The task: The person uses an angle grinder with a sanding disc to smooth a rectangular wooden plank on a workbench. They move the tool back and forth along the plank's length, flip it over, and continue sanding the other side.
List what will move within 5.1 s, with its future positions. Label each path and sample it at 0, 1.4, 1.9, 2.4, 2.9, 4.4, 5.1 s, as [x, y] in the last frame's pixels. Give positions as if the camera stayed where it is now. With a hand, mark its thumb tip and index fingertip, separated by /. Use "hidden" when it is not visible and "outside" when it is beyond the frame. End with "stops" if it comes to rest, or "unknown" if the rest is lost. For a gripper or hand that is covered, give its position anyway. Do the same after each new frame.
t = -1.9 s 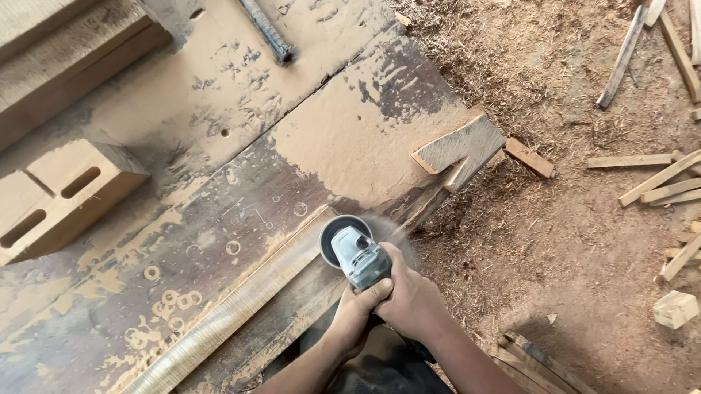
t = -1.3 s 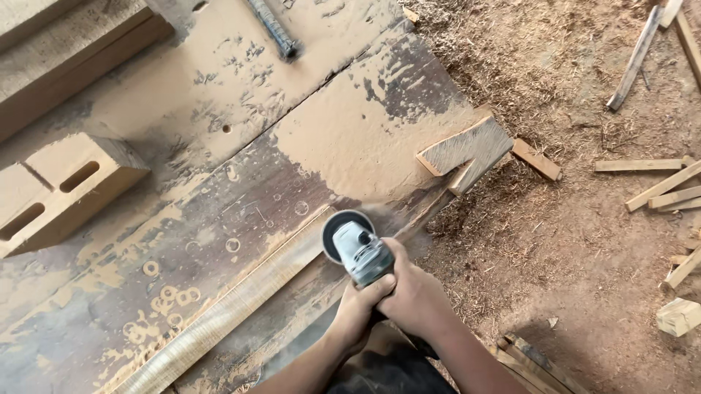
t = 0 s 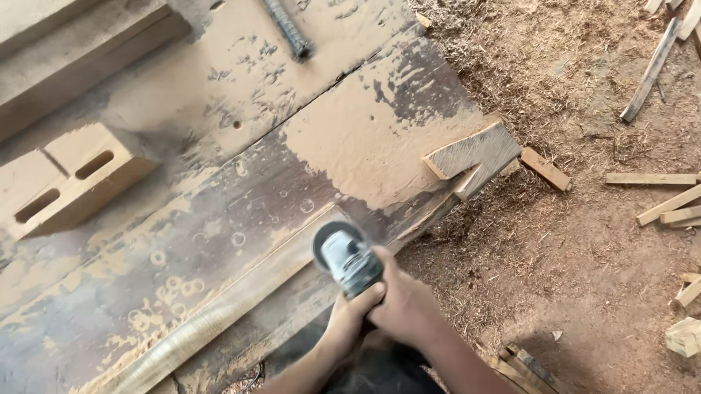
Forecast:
angle grinder with sanding disc: [354, 266] [186, 363] [275, 295] [324, 260] [352, 245] [334, 249] [308, 282]
left hand: [379, 286]/[381, 275] [216, 379]/[231, 352] [296, 319]/[309, 302] [344, 283]/[355, 271] [375, 268]/[381, 258] [357, 270]/[361, 260] [335, 306]/[338, 293]
right hand: [377, 308]/[379, 248] outside/[200, 337] [294, 336]/[299, 277] [343, 297]/[349, 240] [372, 287]/[379, 227] [358, 288]/[361, 232] [327, 319]/[332, 263]

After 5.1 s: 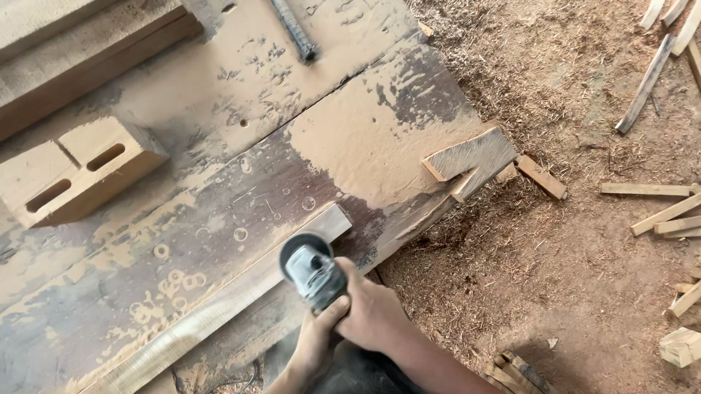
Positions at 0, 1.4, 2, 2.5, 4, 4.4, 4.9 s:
angle grinder with sanding disc: [318, 278] [238, 322] [312, 268] [338, 252] [355, 262] [366, 253] [287, 308]
left hand: [343, 302]/[346, 290] [265, 339]/[276, 321] [333, 289]/[342, 276] [361, 272]/[366, 259] [379, 286]/[380, 275] [391, 275]/[392, 264] [315, 328]/[320, 310]
right hand: [336, 314]/[341, 260] [261, 358]/[257, 297] [335, 304]/[333, 247] [361, 287]/[361, 231] [372, 297]/[379, 247] [382, 286]/[389, 234] [314, 336]/[306, 280]

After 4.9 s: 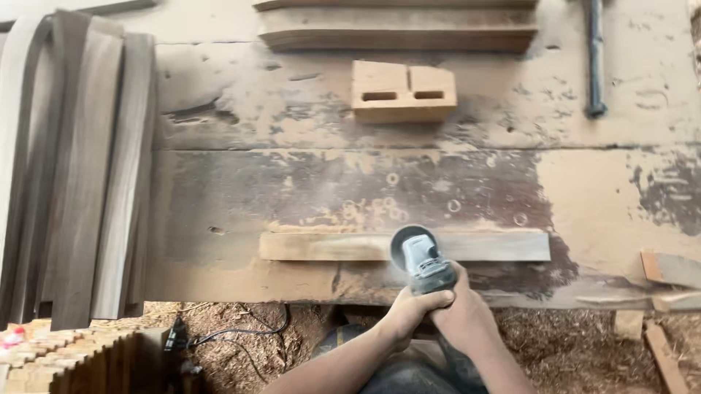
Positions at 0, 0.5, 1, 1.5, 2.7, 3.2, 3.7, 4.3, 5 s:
angle grinder with sanding disc: [428, 269] [256, 261] [216, 264] [231, 262] [349, 257] [354, 255] [223, 241] [219, 245] [291, 243]
left hand: [450, 296]/[449, 291] [271, 281]/[292, 274] [227, 281]/[256, 277] [242, 279]/[268, 276] [363, 281]/[378, 277] [355, 284]/[369, 275] [234, 258]/[259, 255] [233, 260]/[257, 258] [303, 261]/[323, 253]
right hand: [436, 304]/[454, 261] [264, 298]/[276, 240] [209, 302]/[225, 241] [226, 301]/[237, 243] [350, 294]/[366, 238] [355, 283]/[369, 250] [222, 271]/[236, 222] [218, 278]/[226, 225] [295, 275]/[306, 221]

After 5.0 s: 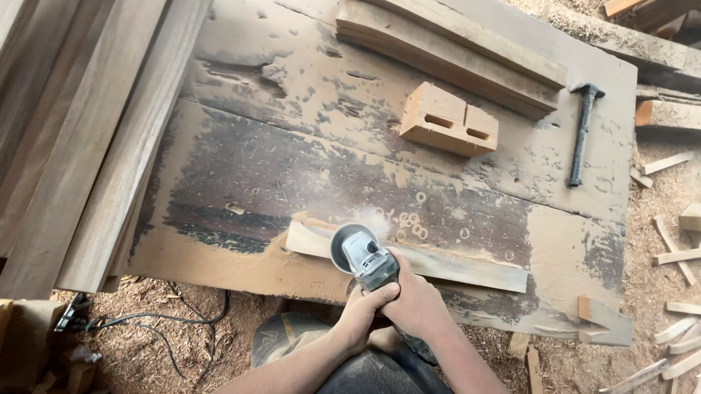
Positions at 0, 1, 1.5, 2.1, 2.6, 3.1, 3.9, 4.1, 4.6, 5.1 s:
angle grinder with sanding disc: [371, 264] [445, 269] [341, 253] [455, 272] [501, 284] [493, 273] [436, 262] [471, 272] [561, 358] [490, 320]
left hand: [392, 286]/[397, 278] [456, 299]/[447, 298] [358, 278]/[354, 274] [466, 296]/[459, 296] [512, 308]/[503, 310] [508, 302]/[497, 297] [447, 288]/[442, 283] [484, 297]/[474, 295] [509, 333]/[494, 322] [415, 305]/[402, 292]
right hand: [384, 299]/[392, 247] [441, 301]/[456, 272] [352, 289]/[371, 243] [458, 306]/[479, 270] [505, 312]/[524, 281] [493, 306]/[506, 279] [448, 301]/[461, 260] [478, 306]/[496, 270] [531, 311]/[542, 284] [434, 272]/[436, 251]

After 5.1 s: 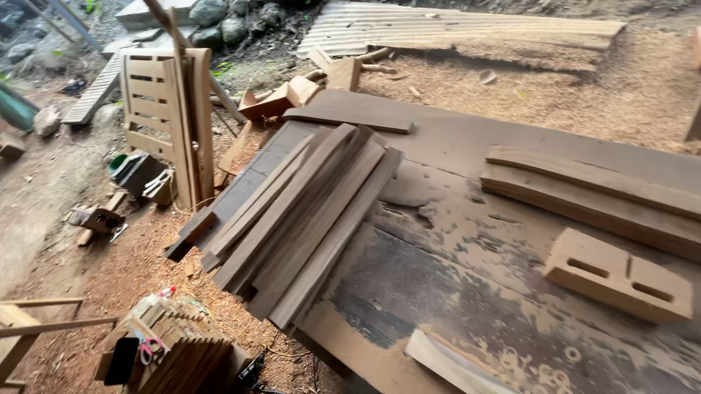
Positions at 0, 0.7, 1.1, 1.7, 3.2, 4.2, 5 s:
angle grinder with sanding disc: outside [416, 332] [492, 375] outside outside [413, 311] [364, 293]
left hand: [441, 390]/[439, 380] [419, 366]/[428, 366] outside outside outside [420, 341]/[426, 338] [372, 313]/[390, 319]
right hand: [464, 354]/[477, 337] [411, 359]/[445, 326] outside/[530, 378] outside outside [411, 344]/[439, 308] [353, 312]/[377, 276]

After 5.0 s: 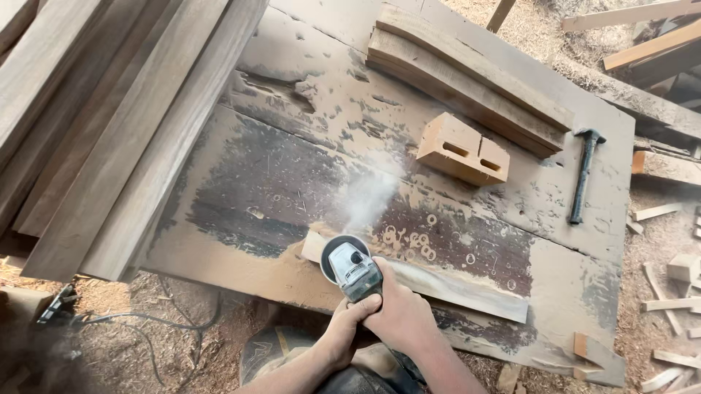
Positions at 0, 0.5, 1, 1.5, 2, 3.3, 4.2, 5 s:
angle grinder with sanding disc: [357, 274] [381, 280] [429, 304] [322, 266] [382, 274] [349, 270] [467, 305] [390, 258]
left hand: [374, 296]/[381, 290] [397, 306]/[400, 296] [446, 342]/[442, 330] [344, 284]/[353, 281] [402, 297]/[402, 291] [369, 291]/[380, 288] [490, 337]/[483, 329] [408, 283]/[415, 281]
right hand: [368, 309]/[377, 256] [390, 320]/[399, 268] [427, 335]/[444, 300] [340, 305]/[343, 246] [393, 314]/[399, 257] [368, 311]/[373, 250] [469, 338]/[489, 304] [412, 302]/[414, 245]

